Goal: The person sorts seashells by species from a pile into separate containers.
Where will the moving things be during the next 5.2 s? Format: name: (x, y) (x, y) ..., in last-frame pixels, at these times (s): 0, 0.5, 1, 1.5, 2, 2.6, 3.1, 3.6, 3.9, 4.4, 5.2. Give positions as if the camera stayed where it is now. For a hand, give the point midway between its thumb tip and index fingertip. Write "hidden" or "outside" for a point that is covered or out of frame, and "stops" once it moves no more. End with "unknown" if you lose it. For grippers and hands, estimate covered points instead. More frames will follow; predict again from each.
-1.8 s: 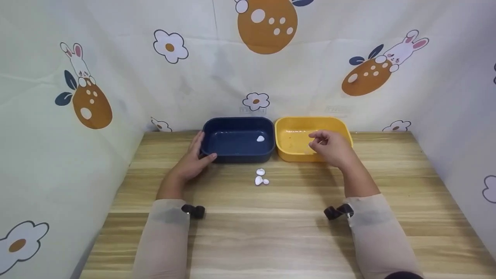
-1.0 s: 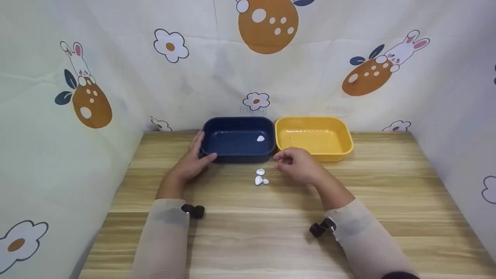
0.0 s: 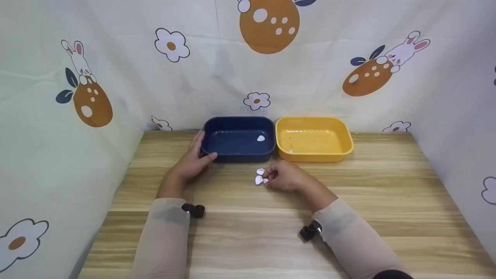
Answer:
small white seashell: (266, 181) (266, 181) (268, 175) (278, 161) (297, 149) (316, 140) hidden hidden hidden hidden hidden
right hand: (262, 185) (263, 186) (265, 181) (276, 166) (293, 153) (311, 143) (310, 143) (281, 150) (265, 153) (258, 164) (256, 183)

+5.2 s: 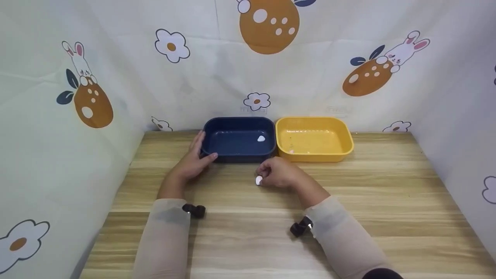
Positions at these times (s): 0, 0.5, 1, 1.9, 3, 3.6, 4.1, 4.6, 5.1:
white teardrop-shaped seashell: (259, 181) (259, 180) (259, 172) (254, 141) hidden (265, 148) stops
right hand: (256, 183) (257, 184) (256, 177) (251, 146) (256, 150) (261, 164) (260, 177) (258, 179) (258, 181)

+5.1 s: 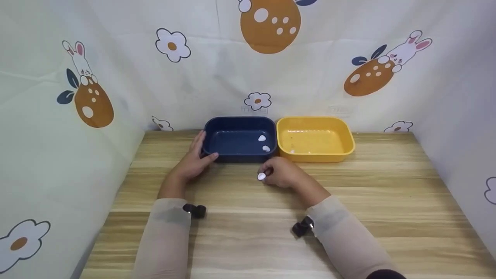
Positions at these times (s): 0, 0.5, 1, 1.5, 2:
white oval seashell: (262, 176) (260, 173) (259, 170) (259, 157) (259, 141)
right hand: (258, 181) (256, 178) (256, 175) (256, 162) (256, 146)

